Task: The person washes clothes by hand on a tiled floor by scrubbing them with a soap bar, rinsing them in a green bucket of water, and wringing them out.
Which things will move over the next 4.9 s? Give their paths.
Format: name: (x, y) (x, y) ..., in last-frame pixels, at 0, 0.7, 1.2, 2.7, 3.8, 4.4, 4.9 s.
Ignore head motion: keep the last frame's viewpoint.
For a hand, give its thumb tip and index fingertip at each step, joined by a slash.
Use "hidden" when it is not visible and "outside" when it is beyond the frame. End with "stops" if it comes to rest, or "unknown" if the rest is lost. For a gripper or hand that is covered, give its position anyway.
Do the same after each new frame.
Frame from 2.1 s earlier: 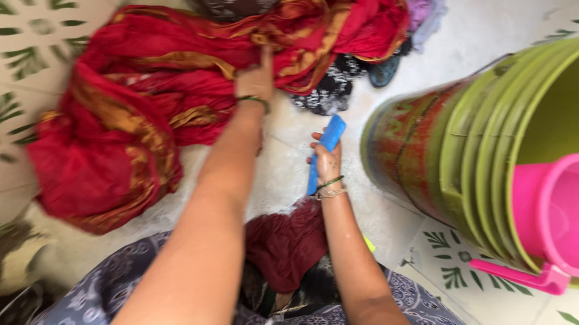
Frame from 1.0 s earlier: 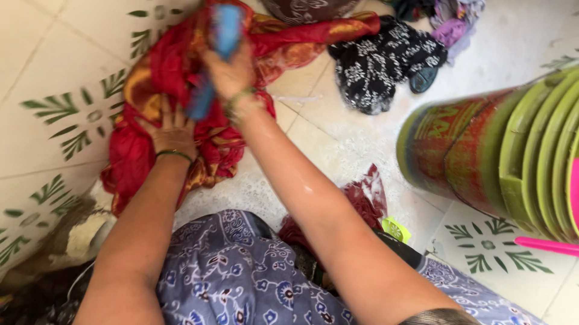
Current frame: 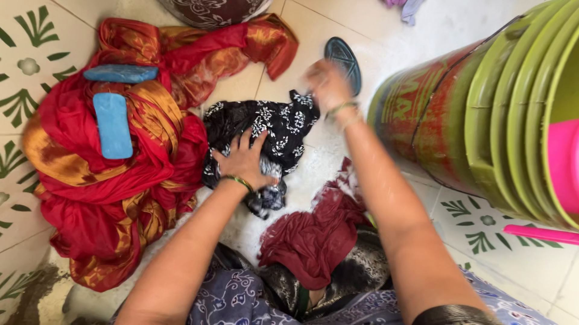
black garment with white floral print: (261, 140) (261, 183) (265, 237) (262, 206) (259, 190) (299, 171) (254, 165)
dark teal oval scrub brush: (343, 65) (349, 171) (339, 158) stops
left hand: (279, 183)/(263, 129) (281, 177)/(257, 150) (268, 247)/(219, 184) (223, 183)/(221, 176) (255, 214)/(262, 183) (192, 186)/(174, 179) (180, 202)/(125, 154)
right hand: (304, 87)/(312, 74) (319, 201)/(324, 176) (311, 182)/(298, 172) (297, 207)/(303, 192) (298, 201)/(287, 191) outside (322, 157)/(347, 112)

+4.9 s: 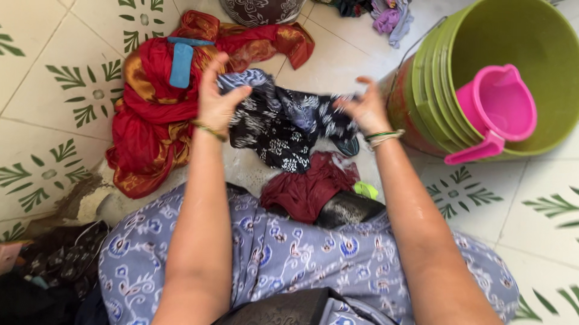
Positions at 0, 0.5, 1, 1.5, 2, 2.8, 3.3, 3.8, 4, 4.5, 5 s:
black garment with white floral print: (285, 122) (267, 124) (321, 12) (321, 30) outside (328, 58) (328, 58) (328, 58) (328, 58) (328, 58) (318, 64)
pink plastic mug: (498, 106) (498, 106) (498, 106) (498, 106) (498, 106) (536, 105) (449, 106) (447, 96) (490, 64) (487, 63) (501, 62)
left hand: (250, 89)/(226, 54) (150, 148)/(142, 120) outside outside outside (328, 57)/(322, 51) (388, 80)/(380, 78) (360, 81)/(354, 79) (338, 76)/(334, 69) (361, 54)/(365, 59) (235, 90)/(223, 88)
right hand: (339, 105)/(359, 78) (328, 105)/(330, 95) outside outside (543, 21)/(551, 15) (489, 100)/(501, 93) (450, 105)/(437, 94) (440, 82)/(435, 75) (498, 76)/(495, 64) (467, 102)/(457, 99) (508, 73)/(519, 72)

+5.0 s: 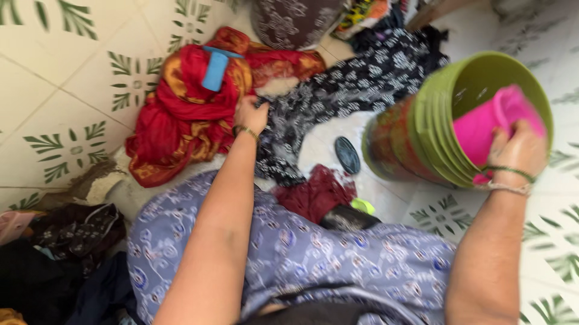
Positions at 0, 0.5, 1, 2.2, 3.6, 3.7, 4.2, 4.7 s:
black garment with white floral print: (335, 95) (359, 93) (351, 111) (339, 135) (332, 144) (334, 146) (336, 144) (329, 146)
flat blue soap bar: (215, 71) (215, 71) (302, 90) (277, 127) (278, 141) (277, 129) (266, 140) hidden
pink plastic mug: (498, 126) (429, 142) stops
left hand: (268, 106)/(256, 102) (283, 153)/(274, 127) (270, 149)/(271, 136) (253, 160)/(250, 148) (248, 159)/(245, 152) (249, 157)/(245, 151) (252, 157)/(248, 150) (306, 143)/(310, 137)
right hand: (501, 135)/(510, 136) (257, 72)/(264, 58) (288, 101)/(289, 85) (288, 132)/(282, 119) (260, 139)/(257, 128) (289, 136)/(285, 128) (293, 137)/(292, 127) (338, 112)/(337, 106)

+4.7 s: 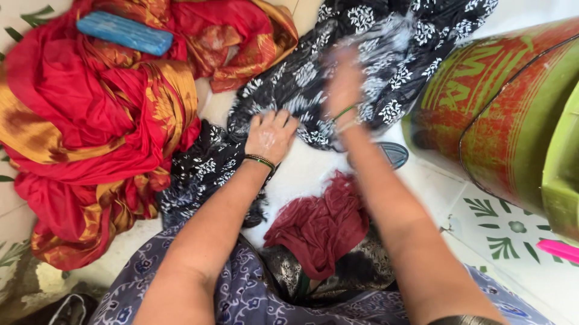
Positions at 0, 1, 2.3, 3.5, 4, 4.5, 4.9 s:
black garment with white floral print: (326, 90) (300, 119) (294, 295) (297, 129) (308, 103) (325, 107) (318, 104)
flat blue soap bar: hidden hidden hidden hidden (310, 111) (353, 78) (400, 41)
left hand: (293, 140)/(296, 126) (233, 200)/(223, 189) (326, 304)/(323, 265) (255, 218)/(244, 164) (260, 204)/(262, 154) (254, 179)/(251, 142) (217, 196)/(213, 172)
right hand: (335, 67)/(331, 52) (351, 60)/(351, 42) (351, 305)/(335, 274) (325, 127)/(333, 125) (322, 85)/(316, 57) (360, 92)/(366, 68) (375, 54)/(356, 57)

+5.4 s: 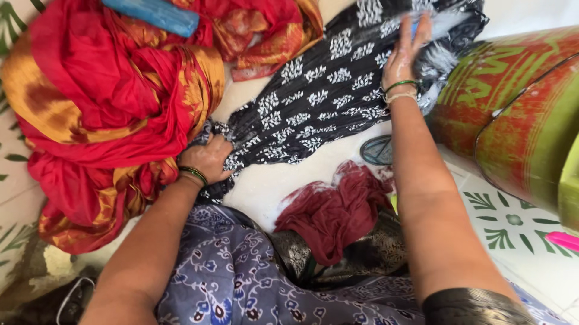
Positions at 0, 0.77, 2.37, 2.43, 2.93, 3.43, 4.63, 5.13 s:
black garment with white floral print: (330, 95) (343, 86) (322, 94) (320, 93) (333, 89) (360, 77) (294, 117) (327, 101)
flat blue soap bar: (414, 29) hidden (232, 15) stops
left hand: (231, 173)/(227, 151) (232, 176)/(228, 151) (228, 188)/(221, 165) (234, 188)/(227, 165) (272, 151)/(245, 126) (298, 133)/(291, 123) (245, 161)/(229, 150) (301, 172)/(289, 147)
right hand: (387, 52)/(400, 17) (265, 116)/(273, 106) (362, 50)/(390, 27) (347, 54)/(377, 32) (362, 58)/(403, 28) (324, 76)/(332, 67) (304, 106)/(320, 101) (369, 133)/(363, 123)

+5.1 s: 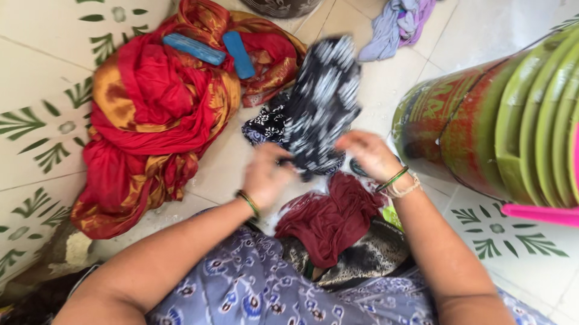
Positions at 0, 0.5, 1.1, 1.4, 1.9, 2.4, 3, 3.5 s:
black garment with white floral print: (312, 108) (305, 116) (299, 158) (306, 124) (289, 142) (293, 149) (299, 121) (298, 148)
thin white fabric strip: hidden hidden hidden (288, 73) (290, 109) (253, 47) stops
left hand: (293, 166)/(283, 147) (309, 116)/(300, 106) (305, 142)/(296, 136) (308, 103)/(301, 108) (298, 42)/(302, 57) (286, 108)/(273, 109) (300, 94)/(285, 89) (298, 145)/(286, 119)
right hand: (349, 133)/(345, 128) (312, 118)/(316, 114) (306, 142)/(308, 137) (328, 115)/(325, 108) (307, 134)/(308, 127) (323, 118)/(320, 120) (307, 101)/(312, 98) (297, 151)/(309, 117)

